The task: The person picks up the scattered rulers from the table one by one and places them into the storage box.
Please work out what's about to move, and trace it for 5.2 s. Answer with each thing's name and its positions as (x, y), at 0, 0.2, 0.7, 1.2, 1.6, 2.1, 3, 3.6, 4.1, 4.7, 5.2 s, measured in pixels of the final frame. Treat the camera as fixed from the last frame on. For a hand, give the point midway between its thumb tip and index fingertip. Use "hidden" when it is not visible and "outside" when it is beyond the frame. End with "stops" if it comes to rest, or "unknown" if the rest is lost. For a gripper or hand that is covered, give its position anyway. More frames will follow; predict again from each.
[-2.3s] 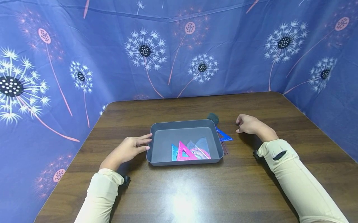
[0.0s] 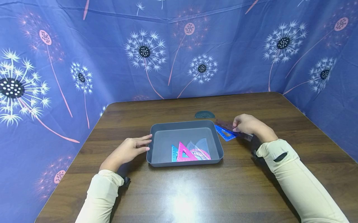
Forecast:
translucent purple straight ruler: (232, 130) (234, 129) (220, 115) (201, 123) (195, 136) (194, 146) (193, 148) (194, 150) (194, 149) (194, 149) (197, 149)
right hand: (238, 130) (239, 126) (229, 119) (211, 128) (204, 139) (203, 147) (202, 150) (202, 151) (201, 151) (202, 147) (216, 128)

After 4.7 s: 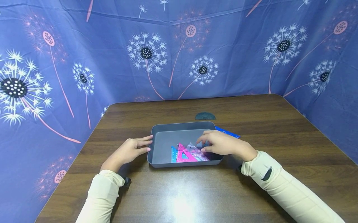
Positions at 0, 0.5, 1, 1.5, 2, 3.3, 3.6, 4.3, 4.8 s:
blue set square: (228, 133) (228, 133) (226, 135) (224, 134) (224, 135) (234, 138) (235, 140) (237, 141) (238, 141)
right hand: (203, 148) (217, 129) (228, 132) (230, 137) (230, 138) (236, 136) (238, 137) (232, 137) (233, 137)

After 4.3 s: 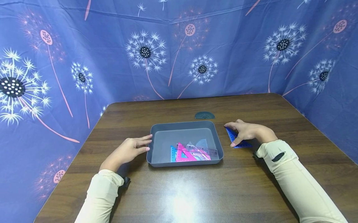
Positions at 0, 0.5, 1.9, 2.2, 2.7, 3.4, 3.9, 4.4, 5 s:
blue set square: (236, 140) (238, 140) (244, 136) (244, 132) (240, 128) (208, 124) (196, 136) (187, 144) (185, 145)
right hand: (232, 136) (232, 136) (235, 128) (236, 120) (236, 110) (226, 113) (214, 128) (204, 141) (199, 145)

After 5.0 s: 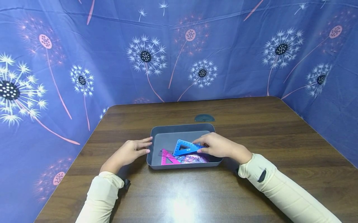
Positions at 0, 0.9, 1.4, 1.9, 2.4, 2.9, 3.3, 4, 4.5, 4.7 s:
blue set square: (184, 148) (185, 145) (186, 150) (183, 156) stops
right hand: (198, 149) (199, 142) (199, 143) (198, 154) (199, 155) (200, 150) (205, 124) (206, 113) (205, 120) (205, 120)

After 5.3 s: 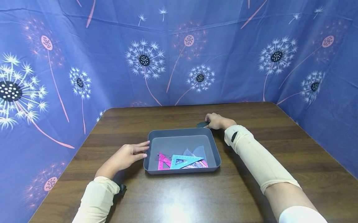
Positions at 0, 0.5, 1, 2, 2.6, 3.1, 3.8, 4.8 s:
dark teal protractor: (203, 125) (203, 125) (202, 125) (219, 127) (230, 124) (214, 140) (205, 154) hidden
right hand: (209, 125) (210, 126) (207, 125) (222, 125) (233, 114) (216, 128) (205, 147) unknown

